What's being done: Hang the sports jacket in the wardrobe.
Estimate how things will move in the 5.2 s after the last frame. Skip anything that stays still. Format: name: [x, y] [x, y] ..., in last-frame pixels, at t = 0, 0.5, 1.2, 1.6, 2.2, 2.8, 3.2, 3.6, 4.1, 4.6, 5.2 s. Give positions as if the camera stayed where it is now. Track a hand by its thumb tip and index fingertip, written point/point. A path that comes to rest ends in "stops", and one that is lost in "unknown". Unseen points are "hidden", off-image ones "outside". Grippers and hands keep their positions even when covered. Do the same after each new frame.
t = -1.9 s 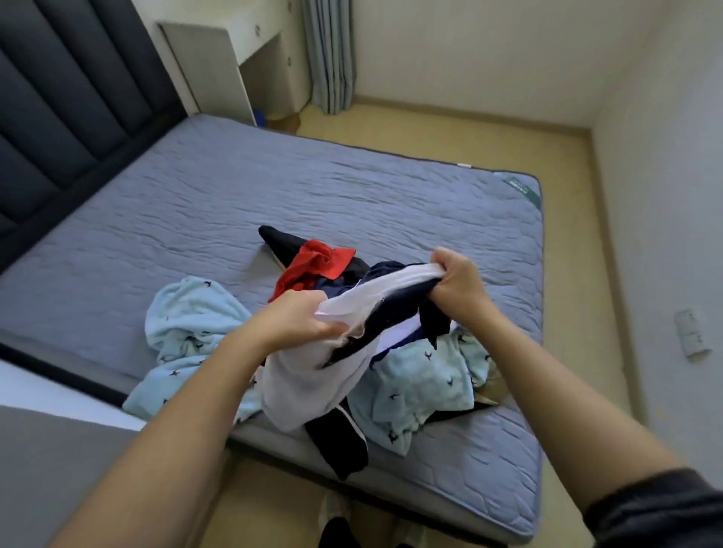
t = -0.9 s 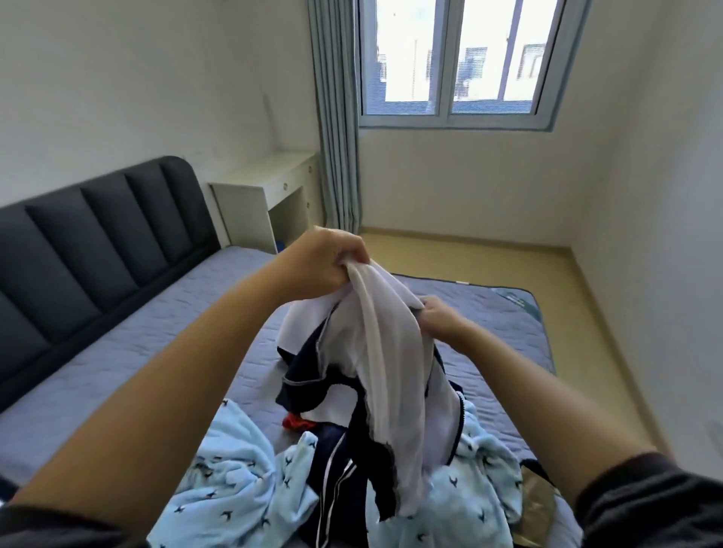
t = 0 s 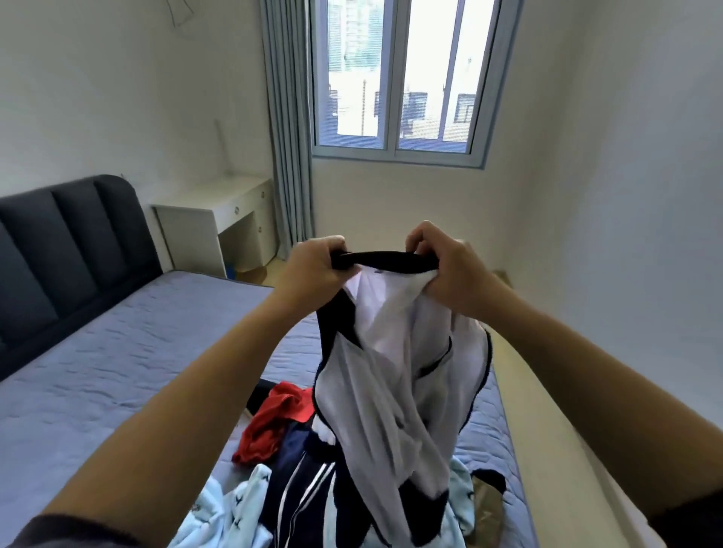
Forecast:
white and navy sports jacket: [395, 390] [356, 385] [390, 342] [389, 383] [375, 373] [417, 307] [395, 405] [384, 463] [385, 477] [383, 483] [389, 482]
left hand: [356, 265]/[337, 271] [304, 233]/[288, 244] [258, 211]/[290, 212] [331, 239]/[348, 261] [334, 212]/[357, 223] [358, 69]/[400, 88] [375, 274]/[385, 281] [366, 492]/[370, 495] outside outside [369, 529]/[367, 534]
right hand: [414, 274]/[411, 255] [451, 281]/[454, 287] [510, 212]/[486, 198] [483, 265]/[464, 266] [471, 233]/[448, 233] [544, 99]/[511, 88] [424, 288]/[413, 283] [410, 496]/[403, 483] outside outside outside

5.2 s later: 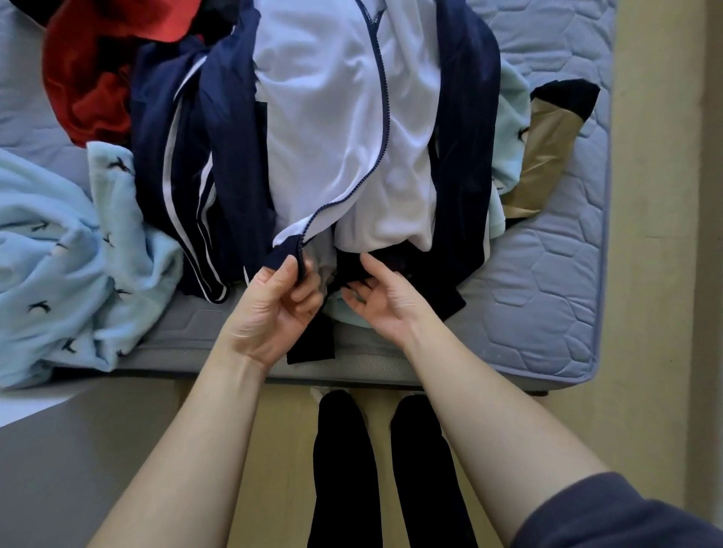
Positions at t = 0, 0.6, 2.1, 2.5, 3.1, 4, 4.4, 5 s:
white and navy sports jacket: [356, 136] [346, 141] [350, 148] [350, 153] [342, 143] [328, 102] [350, 100] [351, 90]
left hand: [299, 256]/[305, 257] [352, 266]/[359, 263] [378, 254]/[372, 292] [387, 267]/[375, 304] [374, 278]/[352, 314] [363, 232]/[348, 248] [336, 267]/[324, 266] [379, 172]/[364, 184]
right hand: [355, 259]/[353, 254] [381, 283]/[373, 273] [398, 282]/[410, 290] [406, 273]/[418, 277] [397, 289]/[386, 307] [395, 186]/[383, 197] [396, 132]/[385, 143] [402, 124]/[391, 133]

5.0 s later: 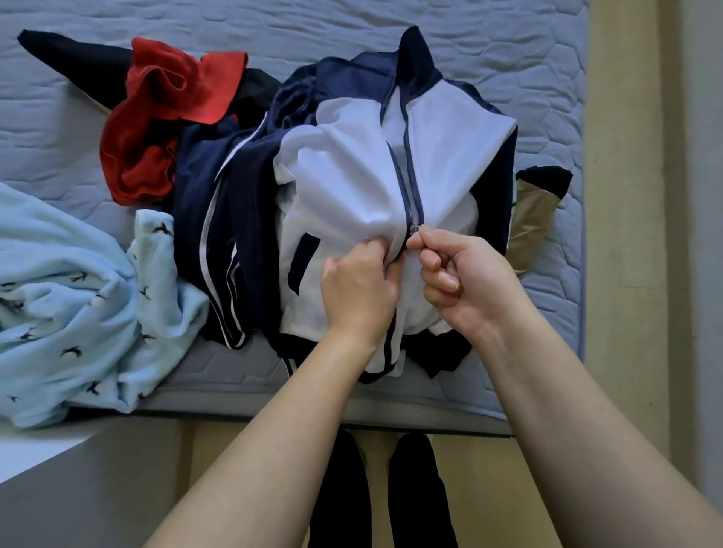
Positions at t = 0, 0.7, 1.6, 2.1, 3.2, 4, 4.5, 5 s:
white and navy sports jacket: [378, 203] [375, 240] [423, 274] [389, 287] hidden hidden hidden hidden
left hand: [396, 258]/[384, 269] [400, 274]/[384, 282] [402, 277]/[391, 233] [389, 293]/[393, 268] unknown
right hand: [418, 234]/[412, 246] [441, 239]/[430, 251] [414, 332]/[407, 351] [419, 262]/[419, 271] unknown

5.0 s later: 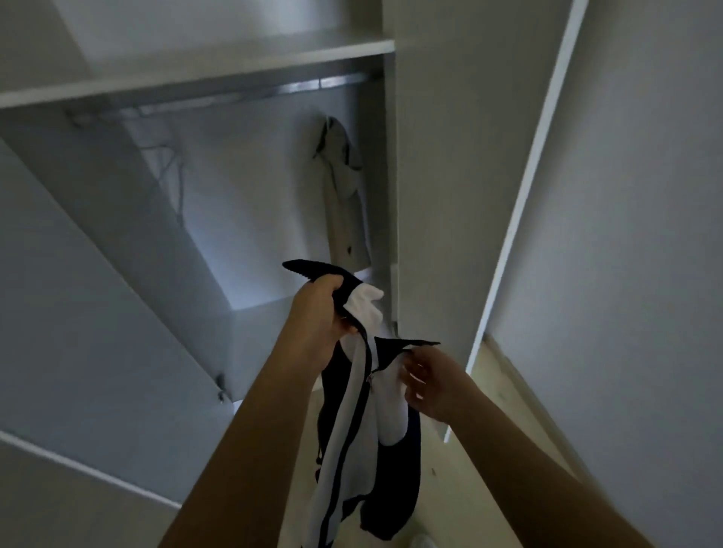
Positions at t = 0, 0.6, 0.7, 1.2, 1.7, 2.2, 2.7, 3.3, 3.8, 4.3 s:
white and navy sports jacket: [367, 407] [247, 315] [232, 303] [169, 268] [161, 250] [160, 253] [144, 261] [156, 266] [180, 266] [213, 283]
white wire hanger: [179, 181] [179, 181] [179, 181] [179, 181] [163, 184] [165, 171] [160, 173] [199, 173] [256, 198] [304, 243]
left hand: [342, 277]/[354, 273] [182, 258]/[194, 257] [174, 251]/[186, 251] [133, 228]/[144, 234] [108, 221]/[116, 218] [101, 221]/[109, 219] [87, 228]/[96, 225] [107, 213]/[114, 217] [142, 206]/[149, 209] [185, 212]/[193, 221]
right hand: [405, 354]/[409, 360] [279, 284]/[274, 287] [266, 277]/[266, 280] [192, 198]/[191, 202] [144, 181]/[146, 187] [132, 182]/[137, 188] [127, 181]/[125, 178] [185, 158]/[183, 164] [239, 190]/[242, 197] [298, 208]/[290, 216]

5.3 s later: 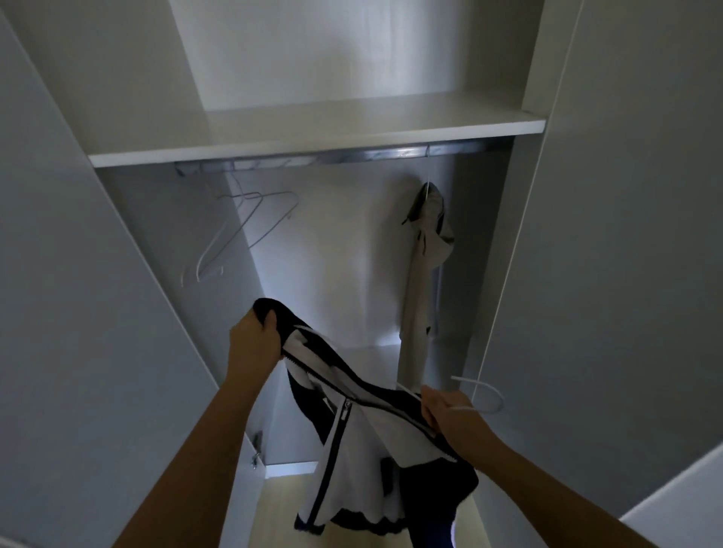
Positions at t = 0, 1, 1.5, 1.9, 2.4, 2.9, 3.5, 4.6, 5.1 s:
white and navy sports jacket: [367, 441] [421, 431] [363, 338] [342, 291] [358, 267] [372, 256] [378, 256] [385, 266] [381, 265]
white wire hanger: [435, 401] [421, 331] [369, 248] [355, 225] [365, 197] [378, 188] [385, 191] stops
left hand: [266, 311]/[276, 325] [352, 340]/[355, 338] [333, 261]/[335, 249] [315, 233]/[317, 242] [313, 210]/[321, 212] [323, 200]/[329, 201] [330, 209]/[335, 209] [378, 271]/[374, 275] [366, 287]/[362, 292]
right hand: [423, 389]/[437, 422] [410, 333]/[415, 361] [361, 251]/[358, 264] [349, 230]/[343, 239] [359, 198]/[354, 210] [373, 190]/[369, 199] [377, 256]/[381, 257] [378, 253]/[372, 253] [376, 213]/[368, 215]

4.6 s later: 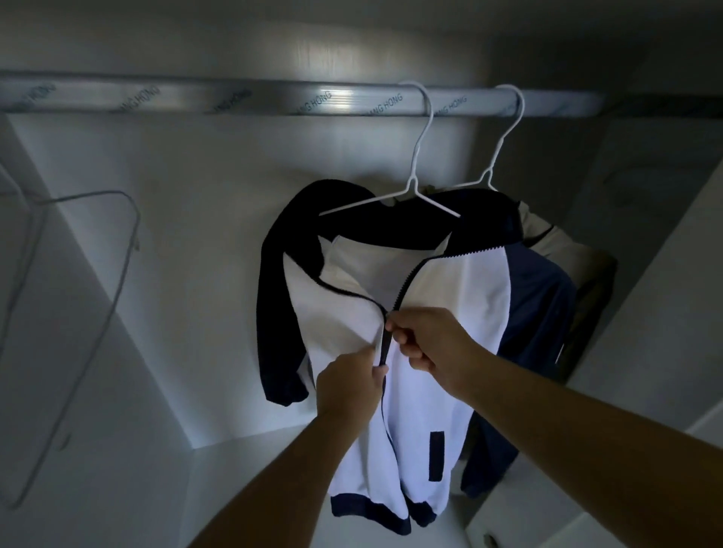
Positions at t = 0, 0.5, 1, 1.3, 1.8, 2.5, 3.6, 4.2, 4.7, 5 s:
white and navy sports jacket: [407, 350] [402, 355] [396, 330] [406, 322] [431, 342] [430, 335] [379, 327] [376, 322] [405, 326] [410, 311]
left hand: [384, 353]/[372, 360] [357, 385]/[348, 394] [378, 213]/[381, 217] [428, 183]/[426, 205] [431, 198]/[409, 205] [435, 196]/[400, 203] [252, 228]/[254, 223] [252, 259]/[247, 256] [346, 208]/[353, 184] [389, 182]/[376, 166]
right hand: [396, 328]/[390, 333] [401, 240]/[387, 247] [501, 268]/[494, 251] [498, 295]/[483, 304] [490, 328]/[480, 337] [527, 334]/[517, 331] [445, 239]/[437, 220] [450, 232]/[439, 206] [500, 254]/[494, 253] [490, 237]/[479, 246]

